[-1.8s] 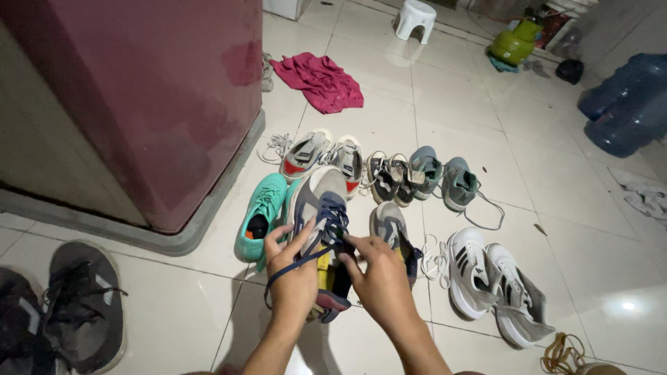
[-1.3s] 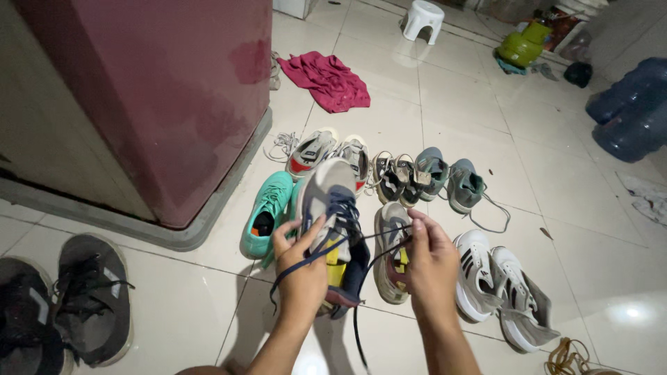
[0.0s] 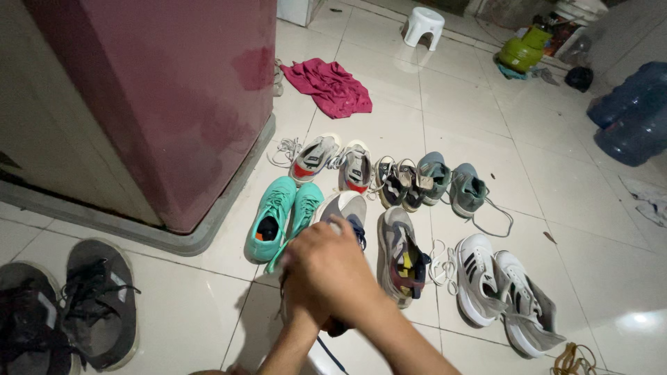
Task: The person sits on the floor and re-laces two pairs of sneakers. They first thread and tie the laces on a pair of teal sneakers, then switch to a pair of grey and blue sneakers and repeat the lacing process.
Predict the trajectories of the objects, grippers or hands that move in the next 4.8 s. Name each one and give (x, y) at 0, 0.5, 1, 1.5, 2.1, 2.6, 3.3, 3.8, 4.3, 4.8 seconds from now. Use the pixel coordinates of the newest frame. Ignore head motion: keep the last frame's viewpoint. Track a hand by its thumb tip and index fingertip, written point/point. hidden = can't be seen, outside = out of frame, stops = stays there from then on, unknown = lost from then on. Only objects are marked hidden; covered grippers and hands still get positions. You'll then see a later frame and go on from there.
grey and blue sneaker: (343, 221) (346, 252) (349, 247) (351, 262) (340, 237) (337, 231) (344, 255) (335, 238) (323, 230) (332, 227)
navy shoelace: (356, 233) (345, 228) (366, 242) (359, 238) (351, 233) (345, 234) (337, 231) (347, 220) (329, 216) (336, 215)
left hand: (332, 258)/(321, 238) (339, 269)/(319, 207) (339, 279)/(353, 236) (341, 276)/(349, 260) (327, 269)/(333, 231) (330, 268)/(334, 238) (336, 261)/(323, 239) (325, 249)/(311, 223) (309, 242)/(296, 219) (319, 245)/(304, 224)
right hand: (293, 260)/(293, 250) (365, 242)/(356, 235) (380, 215)/(381, 208) (325, 219)/(334, 213) (357, 235)/(349, 228) (356, 244)/(346, 216) (348, 243)/(336, 218) (336, 251)/(341, 243) (467, 251)/(454, 264) (331, 248)/(339, 240)

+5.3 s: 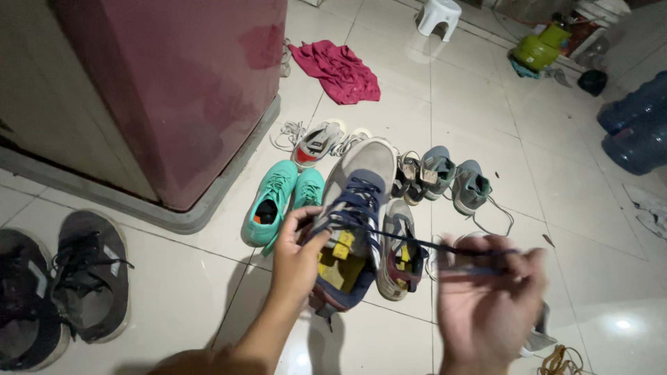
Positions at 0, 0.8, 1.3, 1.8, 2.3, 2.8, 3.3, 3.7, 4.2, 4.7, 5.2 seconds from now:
grey and blue sneaker: (351, 224) (356, 225) (358, 225) (385, 202) (376, 214) (370, 222) (342, 226) stops
grey and blue sneaker: (398, 250) (398, 250) (398, 250) (398, 250) (398, 250) (398, 250) (465, 195) (452, 208) outside hidden hidden
navy shoelace: (359, 211) (364, 210) (364, 208) (396, 192) (385, 198) (378, 209) (354, 212) stops
navy shoelace: (421, 253) (421, 253) (421, 253) (421, 253) (421, 253) (421, 253) (421, 253) (421, 245) (476, 219) (578, 224) (566, 240)
left hand: (329, 228)/(322, 207) (333, 226)/(329, 210) (341, 229)/(334, 212) (365, 237)/(358, 194) (366, 212)/(363, 199) (364, 221)/(363, 207) (406, 233)/(404, 224) (398, 253)/(386, 246) (409, 249)/(403, 226) (496, 269)/(461, 215) (567, 253)/(604, 226)
right hand: (536, 253)/(512, 264) (408, 252)/(410, 231) (376, 260)/(387, 223) (401, 249)/(402, 237) (392, 226)/(391, 227) (384, 230)/(392, 221) (433, 238)/(432, 232) (419, 248)/(420, 241) (464, 236)/(473, 219) (545, 268)/(591, 235) (534, 269)/(564, 245)

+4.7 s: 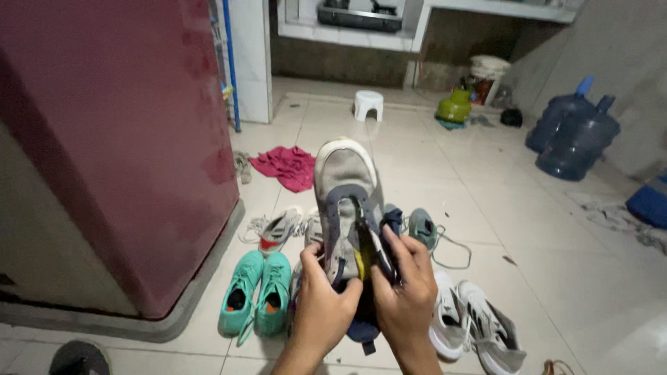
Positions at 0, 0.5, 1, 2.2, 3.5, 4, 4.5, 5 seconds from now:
grey and blue sneaker: (350, 234) hidden hidden hidden (248, 260) (241, 257) (188, 266) (203, 246)
navy shoelace: (389, 224) (376, 240) (358, 217) (354, 218) (322, 230) (376, 260) (353, 300) (321, 220)
left hand: (355, 278)/(320, 243) (361, 251)/(378, 223) (321, 189)/(312, 175) (340, 266)/(315, 209) (291, 269)/(287, 233) (271, 259)/(258, 226) (270, 265)/(267, 228) (279, 260)/(275, 221)
right hand: (377, 266)/(390, 230) (372, 269)/(378, 244) (391, 259)/(402, 237) (377, 269)/(381, 247) (346, 244)/(350, 239) (390, 224)/(389, 228) (365, 267)/(365, 274) (330, 212)/(328, 199)

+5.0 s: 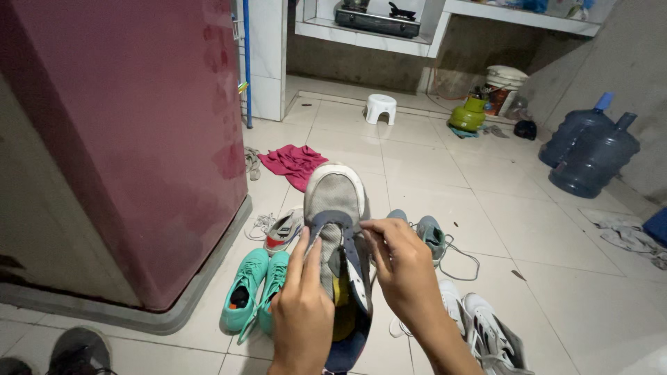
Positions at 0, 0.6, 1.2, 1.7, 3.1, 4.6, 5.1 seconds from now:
grey and blue sneaker: (339, 260) (344, 260) (340, 261) (350, 240) (339, 269) (310, 258) (317, 259)
navy shoelace: (361, 245) (356, 231) (348, 227) (337, 374) (373, 215) (446, 280) (339, 233)
left hand: (312, 279)/(312, 241) (324, 279)/(325, 239) (323, 273)/(326, 236) (343, 263)/(314, 215) (335, 286)/(326, 237) (303, 290)/(284, 239) (313, 300)/(290, 254)
right hand: (368, 237)/(367, 225) (356, 233)/(363, 222) (354, 235)/(349, 224) (378, 219)/(372, 209) (392, 137)/(373, 152) (426, 189)/(427, 201) (348, 245)/(341, 217)

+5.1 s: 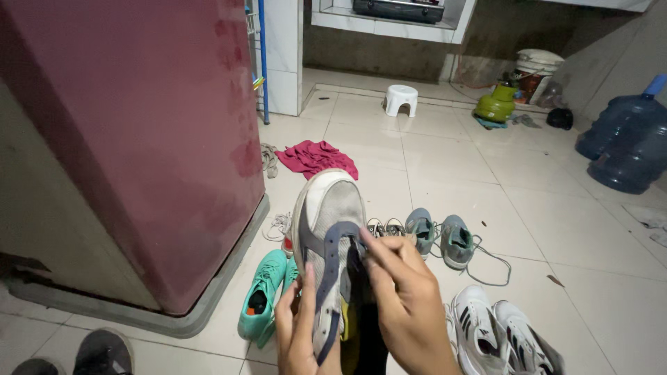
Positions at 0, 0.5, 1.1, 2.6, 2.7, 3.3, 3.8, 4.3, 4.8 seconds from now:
grey and blue sneaker: (336, 273) (350, 267) (367, 269) (376, 282) (378, 283) (343, 286) (342, 296) (336, 299) (342, 306)
navy shoelace: (361, 250) (386, 265) (386, 252) (393, 259) (393, 258) (448, 193) (354, 280) (447, 224) (349, 268)
left hand: (331, 318)/(306, 268) (339, 317)/(323, 274) (366, 328)/(354, 278) (385, 343)/(370, 288) (387, 344)/(372, 289) (337, 323)/(328, 280) (339, 328)/(332, 282) (325, 327)/(321, 287) (312, 314)/(311, 282)
right hand: (371, 264)/(362, 232) (368, 256)/(374, 241) (381, 261)/(386, 247) (398, 278)/(406, 257) (393, 274)/(396, 258) (432, 184)/(451, 156) (370, 228)/(354, 234) outside/(637, 171) (366, 253)/(364, 242)

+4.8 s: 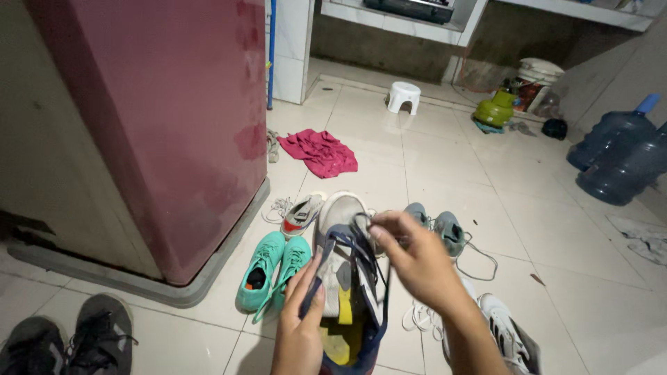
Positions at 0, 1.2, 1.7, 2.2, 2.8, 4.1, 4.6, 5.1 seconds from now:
grey and blue sneaker: (349, 281) (361, 293) (367, 296) (369, 291) (363, 291) (342, 273) (358, 275) (349, 272)
navy shoelace: (360, 245) (373, 257) (387, 256) (388, 259) (379, 259) (363, 257) (385, 259) (368, 241)
left hand: (321, 287)/(321, 257) (332, 302)/(331, 267) (338, 312)/(338, 272) (342, 320)/(344, 273) (347, 324)/(345, 276) (335, 307)/(328, 258) (360, 300)/(367, 275) (341, 302)/(335, 258)
right hand: (377, 231)/(375, 222) (401, 276)/(398, 258) (413, 272)/(414, 266) (404, 275)/(409, 265) (392, 274)/(398, 265) (366, 277)/(379, 264) (321, 324)/(317, 305) (373, 280)/(370, 266)

